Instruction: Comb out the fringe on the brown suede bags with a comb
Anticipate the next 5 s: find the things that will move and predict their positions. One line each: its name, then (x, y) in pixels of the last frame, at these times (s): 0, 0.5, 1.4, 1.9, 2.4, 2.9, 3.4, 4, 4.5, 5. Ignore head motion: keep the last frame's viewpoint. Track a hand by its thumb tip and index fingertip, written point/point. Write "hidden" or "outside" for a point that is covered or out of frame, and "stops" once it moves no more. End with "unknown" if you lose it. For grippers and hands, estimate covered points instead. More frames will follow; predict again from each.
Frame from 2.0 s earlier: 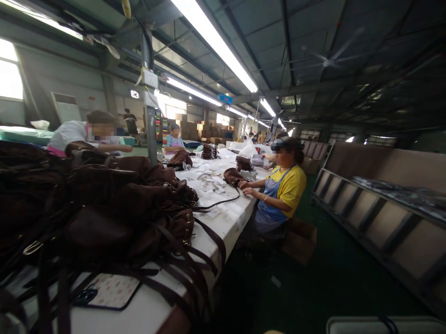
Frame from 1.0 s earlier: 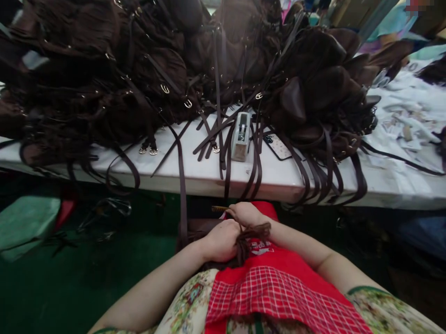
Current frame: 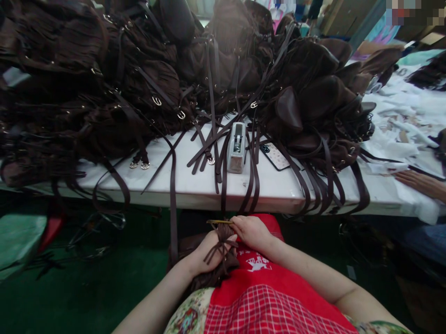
yellow wide-tooth comb: (223, 222) (222, 223) (220, 212) (225, 219) (220, 221) (234, 219) (228, 232) (230, 219) (236, 212) (225, 216)
brown suede fringed bag: (208, 255) (205, 258) (212, 260) (204, 258) (203, 258) (208, 262) (202, 260) (191, 267) (152, 219) hidden
left hand: (238, 240)/(241, 248) (239, 244)/(245, 237) (248, 275)/(244, 277) (227, 236)/(231, 239) (232, 244)/(238, 243) (233, 257)/(236, 257) (228, 242)/(236, 241) (210, 230)/(213, 229) (143, 203)/(141, 208) unknown
right hand: (231, 226)/(233, 228) (230, 224)/(233, 225) (223, 217)/(228, 219) (235, 223)/(237, 227) (229, 227)/(232, 228) (238, 220)/(242, 226) (236, 238)/(236, 236) (239, 224)/(242, 229) (243, 219)/(243, 225) (234, 224)/(233, 230)

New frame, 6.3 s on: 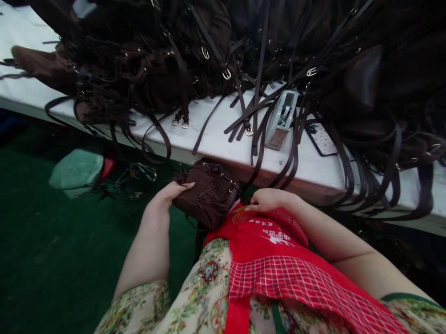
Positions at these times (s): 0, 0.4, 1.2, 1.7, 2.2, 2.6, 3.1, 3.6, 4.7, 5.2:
yellow wide-tooth comb: (244, 214) (229, 188) (247, 219) (264, 165) (236, 198) (247, 169) (246, 151) (219, 174) (224, 195) (226, 188)
brown suede fringed bag: (208, 193) (210, 203) (196, 189) (206, 208) (220, 215) (219, 212) (221, 217) (207, 222) (206, 218) (206, 216)
left hand: (197, 186)/(196, 181) (197, 184)/(200, 178) (175, 166)/(184, 164) (198, 209)/(204, 197) (217, 226)/(226, 224) (219, 227)/(230, 221) (219, 233)/(226, 233) (229, 219)/(235, 191) (187, 205)/(185, 213) unknown
right hand: (246, 208)/(258, 212) (243, 193)/(244, 193) (253, 224)/(258, 217) (250, 182)/(253, 174) (252, 200)/(246, 197) (258, 172)/(258, 172) (258, 158)/(255, 153) (227, 176)/(223, 171) (240, 220)/(223, 186) unknown

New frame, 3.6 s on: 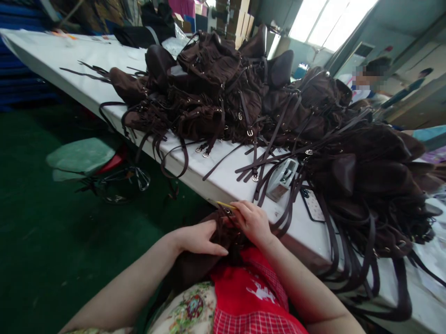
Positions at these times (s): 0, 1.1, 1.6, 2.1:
yellow wide-tooth comb: (228, 207) (222, 229) (226, 222) (231, 215)
brown suede fringed bag: (206, 250) (202, 247) (203, 244) (205, 241)
left hand: (228, 254)/(238, 227) (195, 226)/(187, 234) unknown
right hand: (235, 211)/(231, 206) (230, 262)/(223, 219) unknown

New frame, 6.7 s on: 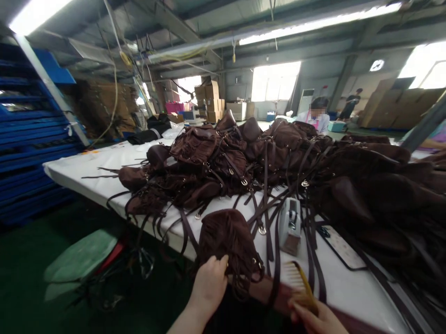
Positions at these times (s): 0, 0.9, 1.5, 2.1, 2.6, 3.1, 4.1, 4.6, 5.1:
yellow wide-tooth comb: (301, 286) (249, 278) (251, 271) (261, 290) (298, 268) (277, 265) (252, 310) (283, 302) (295, 295)
brown suede fringed bag: (229, 246) outside outside outside outside outside outside outside outside
left hand: (219, 275)/(227, 257) outside outside outside/(253, 315) outside/(282, 308) (248, 280)/(246, 270) (259, 333)/outside (282, 333)/(283, 332) outside
right hand: (294, 301)/(291, 311) (254, 301)/(242, 287) (247, 302)/(246, 302) outside (298, 305)/(293, 295) (265, 288)/(265, 267) outside/(242, 331) outside (298, 330)/outside

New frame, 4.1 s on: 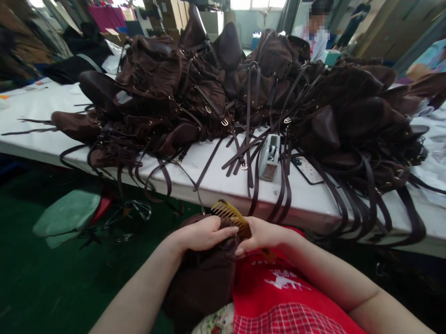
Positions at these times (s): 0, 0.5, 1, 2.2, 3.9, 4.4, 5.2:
yellow wide-tooth comb: (232, 217) (257, 209) (267, 203) (251, 238) (258, 238) (254, 221) (252, 234)
brown suede fringed bag: (203, 274) (227, 252) (229, 254) (231, 259) (224, 257) stops
left hand: (237, 228)/(231, 239) (255, 226)/(256, 225) (256, 230)/(260, 232) (259, 268)/(270, 253) (265, 252)/(270, 255) (263, 253)/(266, 258) (260, 244)/(260, 255)
right hand: (237, 253)/(224, 231) (257, 230)/(257, 231) (266, 222)/(263, 225) (260, 242)/(263, 245) (268, 243)/(272, 245) (264, 226)/(266, 226) (265, 239)/(264, 241)

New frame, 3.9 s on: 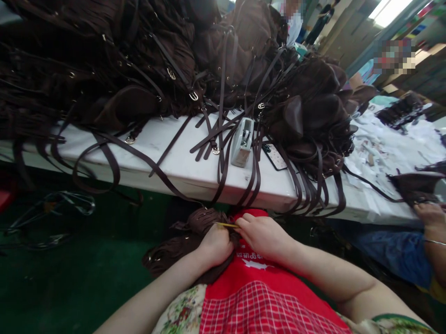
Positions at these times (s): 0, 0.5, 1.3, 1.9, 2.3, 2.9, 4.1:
yellow wide-tooth comb: (229, 225) (224, 208) (222, 222) (221, 208) (219, 210) (207, 194) (204, 214)
brown suede fringed bag: (192, 249) (193, 246) (192, 250) (188, 247) (186, 249) (184, 251) (180, 253)
left hand: (235, 237)/(239, 239) (233, 239)/(235, 243) (231, 232)/(230, 242) (229, 249)/(231, 261) (228, 253)/(233, 261) (232, 268)/(230, 271) (238, 269)/(234, 262)
right hand: (239, 230)/(241, 230) (235, 212)/(236, 211) (236, 226)/(234, 227) (233, 215)/(232, 214) (229, 214)/(230, 215) (209, 205)/(208, 201) (213, 234)/(211, 225)

